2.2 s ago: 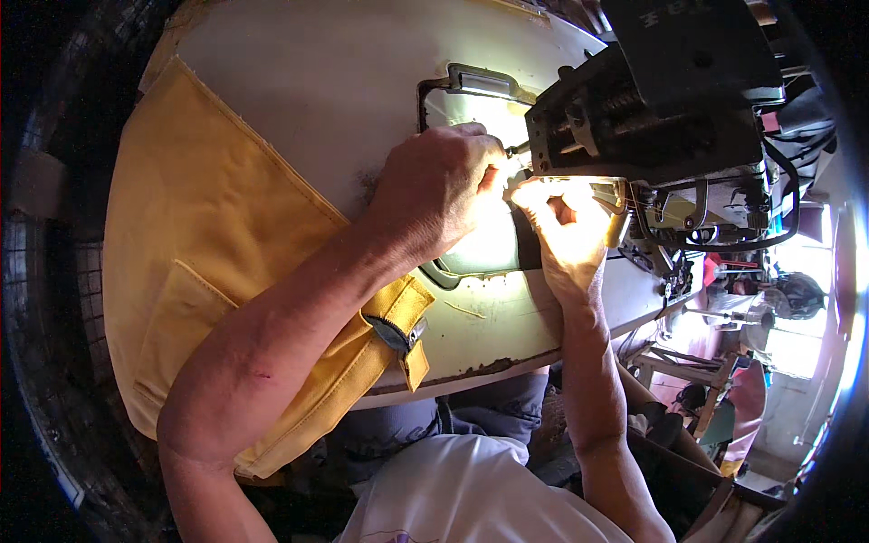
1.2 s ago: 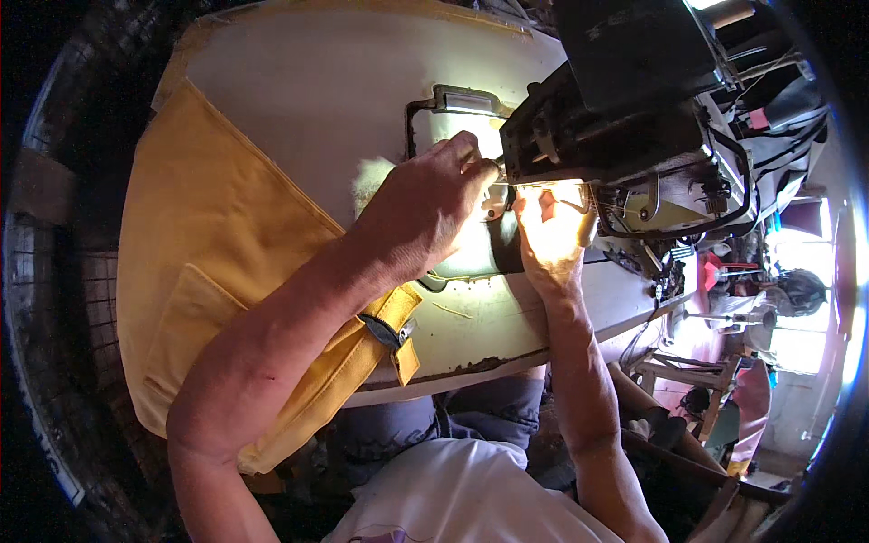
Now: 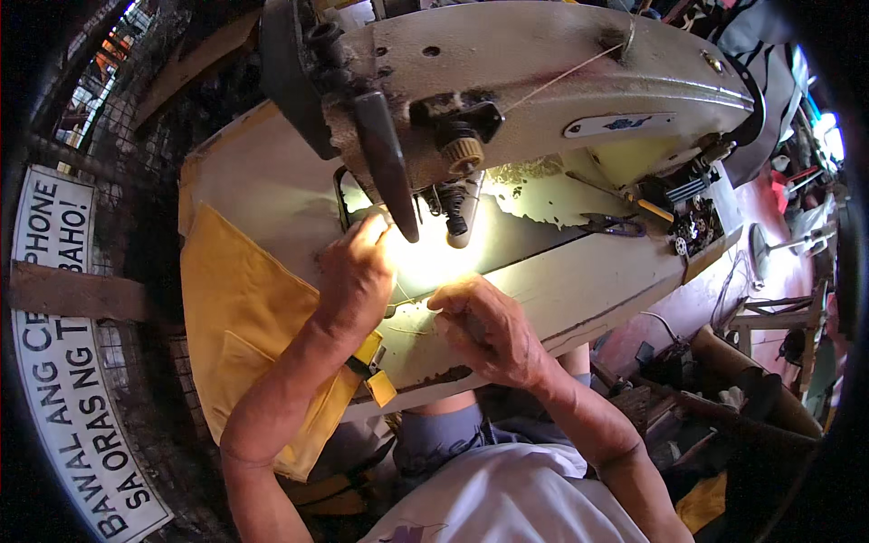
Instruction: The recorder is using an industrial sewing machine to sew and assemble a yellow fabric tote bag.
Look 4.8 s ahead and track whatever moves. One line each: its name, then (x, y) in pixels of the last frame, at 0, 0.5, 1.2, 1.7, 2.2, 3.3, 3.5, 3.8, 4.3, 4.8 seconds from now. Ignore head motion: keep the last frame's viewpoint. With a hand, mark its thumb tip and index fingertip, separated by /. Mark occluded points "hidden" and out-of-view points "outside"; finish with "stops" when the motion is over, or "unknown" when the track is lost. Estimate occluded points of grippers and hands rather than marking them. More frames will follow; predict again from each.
yellow zippered bag panel with pocket: (251, 319) (251, 319) (274, 346) (276, 337) (280, 285) (262, 339) (269, 334) stops
dark thread snips: (614, 225) (614, 225) (614, 225) (614, 225) (614, 225) (578, 261) (571, 267) (430, 418) (403, 414) (402, 410)
left hand: (386, 253)/(395, 243) (315, 144)/(308, 122) (285, 318)/(267, 282) (299, 283)/(275, 254) (268, 199)/(246, 201) (367, 423)/(352, 419) (374, 426)/(373, 426) (386, 434)/(387, 431) (393, 436)/(386, 439) (393, 434)/(389, 437)
right hand: (445, 324)/(440, 305) (445, 322)/(439, 308) (436, 315)/(426, 300) (486, 398)/(476, 386) (503, 381)/(503, 381) (618, 229)/(614, 195) (585, 284)/(578, 265) (426, 427)/(423, 408) (396, 427)/(390, 406) (399, 423)/(392, 406)

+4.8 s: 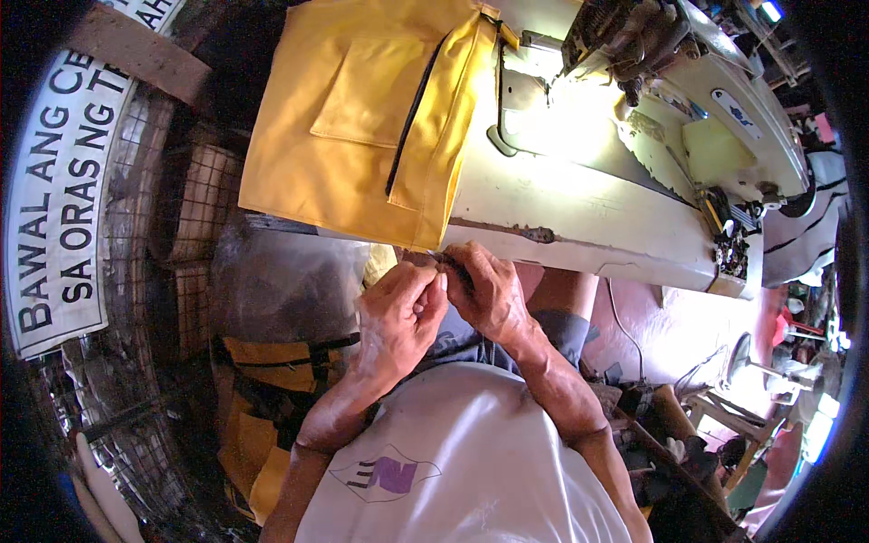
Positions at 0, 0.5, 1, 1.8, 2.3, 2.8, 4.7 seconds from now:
yellow zippered bag panel with pocket: (369, 119) (317, 136) (344, 201) (313, 224) (342, 204) (543, 207) (543, 207)
dark thread snips: (452, 266) (669, 198) (670, 218) stops
left hand: (443, 281)/(437, 282) (420, 259)/(441, 265) (541, 295)/(542, 284) (354, 251)/(346, 242) (404, 256)/(401, 239) unknown
right hand: (444, 278)/(450, 255) (673, 212)/(679, 193) (534, 151)/(529, 105) (480, 170)/(462, 131) (482, 177)/(462, 137) (553, 310)/(564, 303) (573, 348)/(567, 342)

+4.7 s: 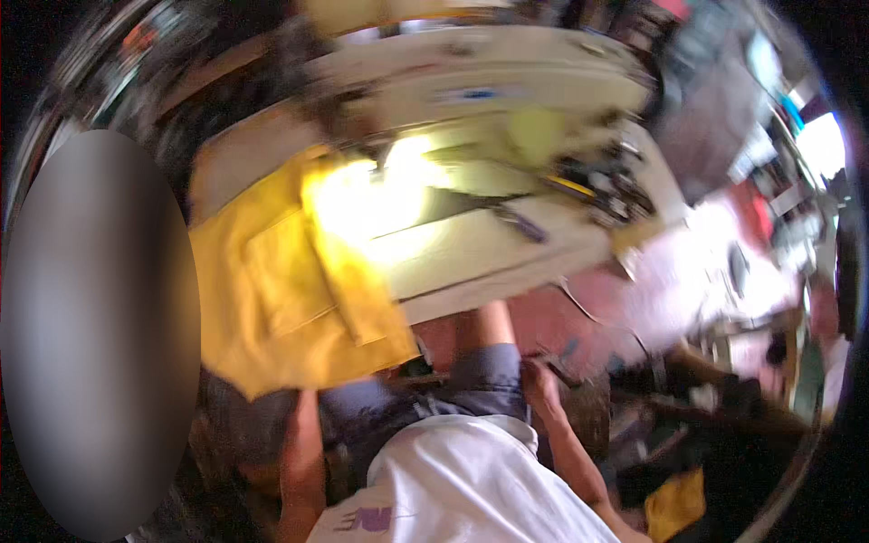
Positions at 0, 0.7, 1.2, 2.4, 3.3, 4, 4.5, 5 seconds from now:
yellow zippered bag panel with pocket: (299, 285) (252, 331) (295, 290) (266, 326) (270, 328) (200, 443) (245, 422) (234, 449)
right hand: (523, 364)/(516, 361) (443, 234)/(436, 228) (403, 171)/(404, 154) (326, 185)/(299, 174) (289, 220)/(281, 209) (179, 406)/(158, 380) (340, 407)/(328, 401) (285, 265)/(283, 251)

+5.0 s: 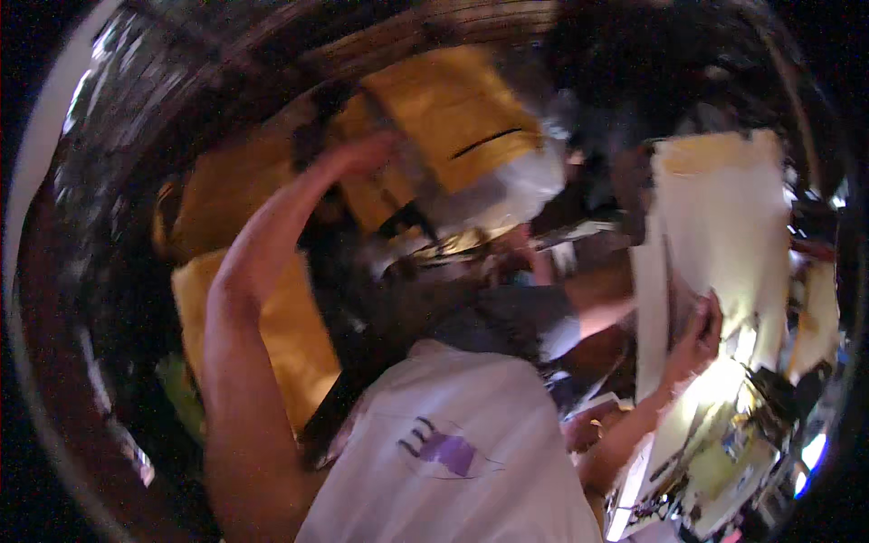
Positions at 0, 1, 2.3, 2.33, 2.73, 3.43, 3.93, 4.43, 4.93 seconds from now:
yellow tote bag with striped straps: (278, 346) (269, 342) (350, 159) (328, 152) (493, 92) (476, 118) (475, 115) (472, 123) (521, 71)
left hand: (372, 196)/(383, 174) (276, 243)/(273, 234) (184, 58)/(190, 35) (195, 19)/outside (498, 38)/(486, 10) (428, 119)/(424, 118) (430, 108)/(426, 106) (445, 159)/(445, 153) (486, 70)/(499, 67)
right hand: (710, 314)/(715, 301) (392, 350)/(388, 286) (476, 290)/(473, 263) (492, 276)/(489, 246) (562, 204)/(568, 189) (578, 292)/(579, 279) stops

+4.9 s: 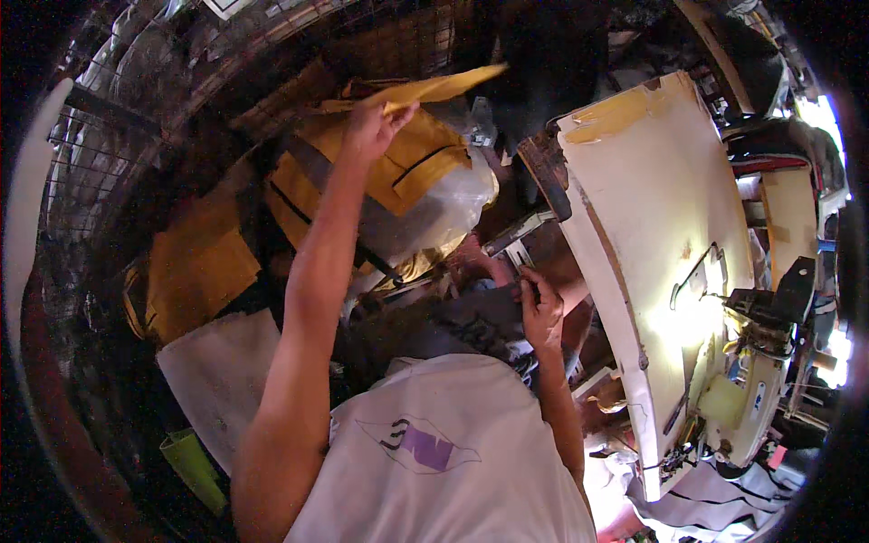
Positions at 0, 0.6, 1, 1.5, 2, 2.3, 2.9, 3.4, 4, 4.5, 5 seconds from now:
yellow tote bag with striped straps: (421, 91) (401, 156) stops
left hand: (389, 99)/(400, 93) (436, 295)/(431, 286) unknown
right hand: (527, 281)/(525, 268) (531, 292)/(529, 279) (525, 311)/(531, 290) (525, 325)/(532, 301) (528, 322)/(535, 306) (528, 319)/(532, 302) (605, 330)/(616, 314) (672, 315)/(670, 305) (667, 314)/(669, 308) (665, 310)/(668, 305) (657, 321)/(660, 316)

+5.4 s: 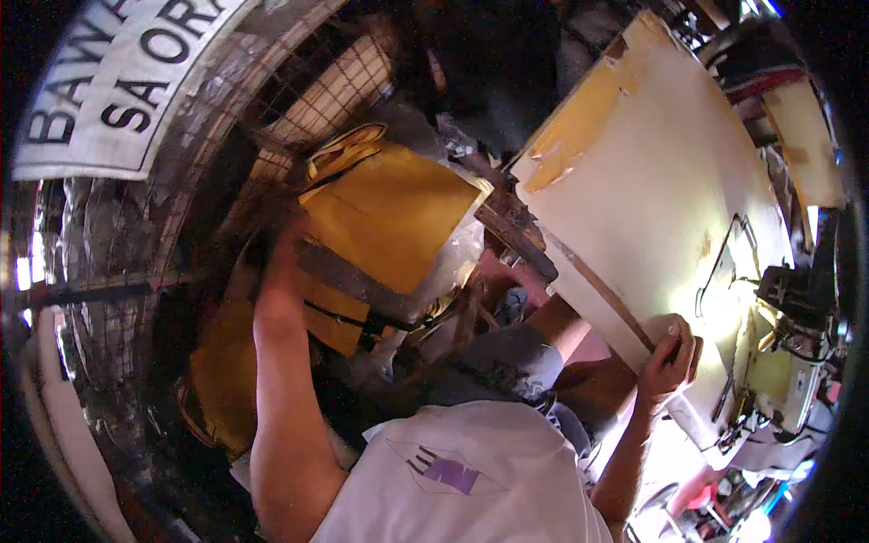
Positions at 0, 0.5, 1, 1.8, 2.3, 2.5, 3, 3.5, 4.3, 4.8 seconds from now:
yellow tote bag with striped straps: (387, 210) (392, 215) (304, 481) outside (705, 498) (695, 483) (672, 443) (656, 446) (704, 483) (685, 492)
left hand: (312, 217)/(305, 206) (321, 169)/(324, 160) (129, 310)/(127, 293) (60, 304)/(60, 261) (473, 281)/(514, 239) (475, 266)/(511, 238) (558, 262)/(567, 243) (630, 401)/(670, 396) (535, 516)/(566, 508) (595, 414)/(601, 400)
right hand: (680, 328)/(682, 315) (675, 323)/(678, 310) (591, 367)/(612, 349) (584, 483)/(587, 471) (560, 462)/(609, 420) (585, 426)/(603, 409) (686, 412)/(673, 389) (670, 406)/(649, 388) (697, 455)/(703, 441) (714, 464)/(725, 437)

